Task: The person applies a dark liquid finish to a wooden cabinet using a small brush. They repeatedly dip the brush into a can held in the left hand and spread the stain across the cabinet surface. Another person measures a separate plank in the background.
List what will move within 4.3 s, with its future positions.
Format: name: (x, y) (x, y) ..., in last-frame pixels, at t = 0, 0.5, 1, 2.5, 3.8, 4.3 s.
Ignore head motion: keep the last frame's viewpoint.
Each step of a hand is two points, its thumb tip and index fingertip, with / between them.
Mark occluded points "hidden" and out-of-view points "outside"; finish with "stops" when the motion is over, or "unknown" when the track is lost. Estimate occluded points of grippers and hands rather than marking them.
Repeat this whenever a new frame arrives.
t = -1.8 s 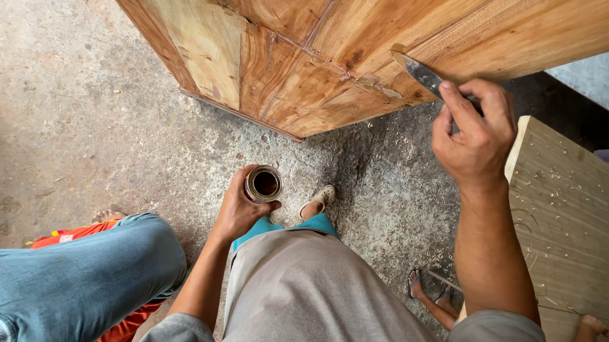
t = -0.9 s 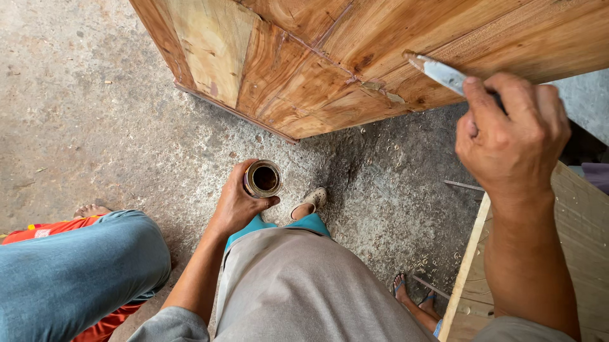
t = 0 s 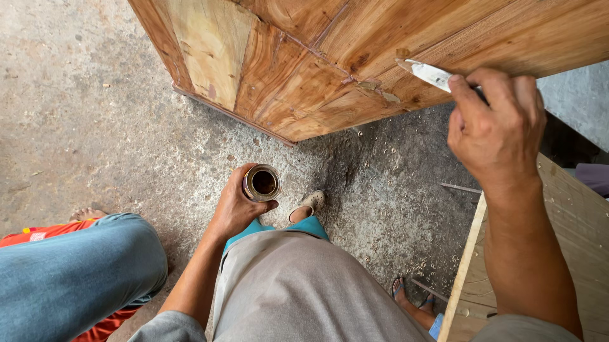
knife with dark handle: (445, 82) (453, 71) (463, 71) (455, 52) (416, 83) (421, 92)
right hand: (468, 95)/(456, 82) (476, 87)/(466, 71) (487, 86)/(482, 66) (490, 72)/(471, 51) (429, 94)/(422, 82) (440, 105)/(428, 87)

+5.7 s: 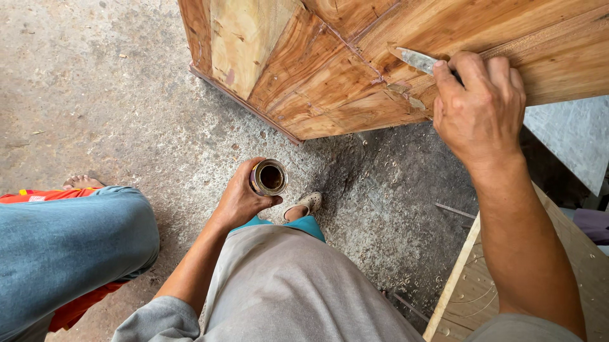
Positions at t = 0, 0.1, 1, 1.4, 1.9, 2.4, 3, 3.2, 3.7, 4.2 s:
small open metal can: (268, 178) (268, 176) (271, 180) (328, 231) (334, 216) (283, 178) (265, 157) (258, 149) (271, 151) (275, 155)
knife with dark handle: (430, 66) (431, 60) (356, 83) (340, 94) (391, 127) (504, 122) (549, 76) (551, 72) (536, 83) (546, 93)
left hand: (281, 200)/(265, 161) (280, 199)/(265, 161) (284, 210)/(275, 161) (323, 258)/(344, 194) (335, 247)/(344, 182) (304, 200)/(277, 156) (286, 181)/(264, 133) (275, 176)/(257, 128) (288, 179)/(273, 128) (293, 184)/(277, 131)
right hand: (446, 78)/(439, 65) (447, 82)/(441, 69) (369, 100)/(370, 92) (347, 119)/(352, 120) (400, 142)/(394, 125) (511, 133)/(521, 119) (536, 110)/(561, 91) (534, 102)/(563, 88) (528, 113)/(554, 92) (539, 119)/(559, 102)

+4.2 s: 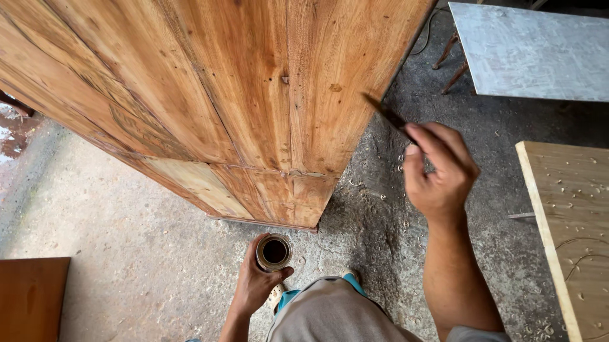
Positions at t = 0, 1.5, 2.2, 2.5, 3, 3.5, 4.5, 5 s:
small open metal can: (273, 252) (294, 253) stops
knife with dark handle: (398, 123) (368, 112) (367, 114) (364, 111) (377, 103) (372, 100) (372, 132) (364, 122)
left hand: (295, 268)/(271, 233) (312, 273)/(289, 237) stops
right hand: (413, 139)/(410, 123) (387, 131)/(383, 114) (381, 131)/(378, 112) (387, 133)/(382, 112) (394, 129)/(389, 107) (393, 125)/(386, 103) (387, 145)/(384, 128) (382, 137)/(365, 123)

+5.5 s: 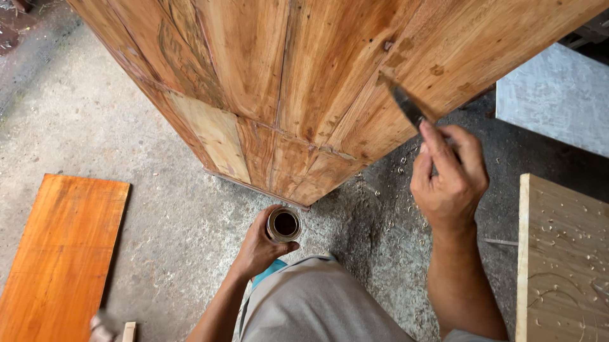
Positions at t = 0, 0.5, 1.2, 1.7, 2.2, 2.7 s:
small open metal can: (284, 225) (284, 226) (281, 222) (281, 227) (255, 221) (232, 203)
knife with dark handle: (414, 114) (409, 116) (375, 175) (296, 225) (374, 202) (433, 166)
left hand: (299, 246)/(282, 207) (296, 246)/(283, 208) (297, 242)/(284, 197) (282, 240)/(276, 203) (269, 241)/(253, 207) (247, 224)/(234, 188)
right hand: (421, 139)/(423, 121) (423, 136)/(424, 117) (401, 193)/(395, 174) (311, 229)/(308, 222) (386, 217)/(381, 206) (430, 183)/(437, 175)

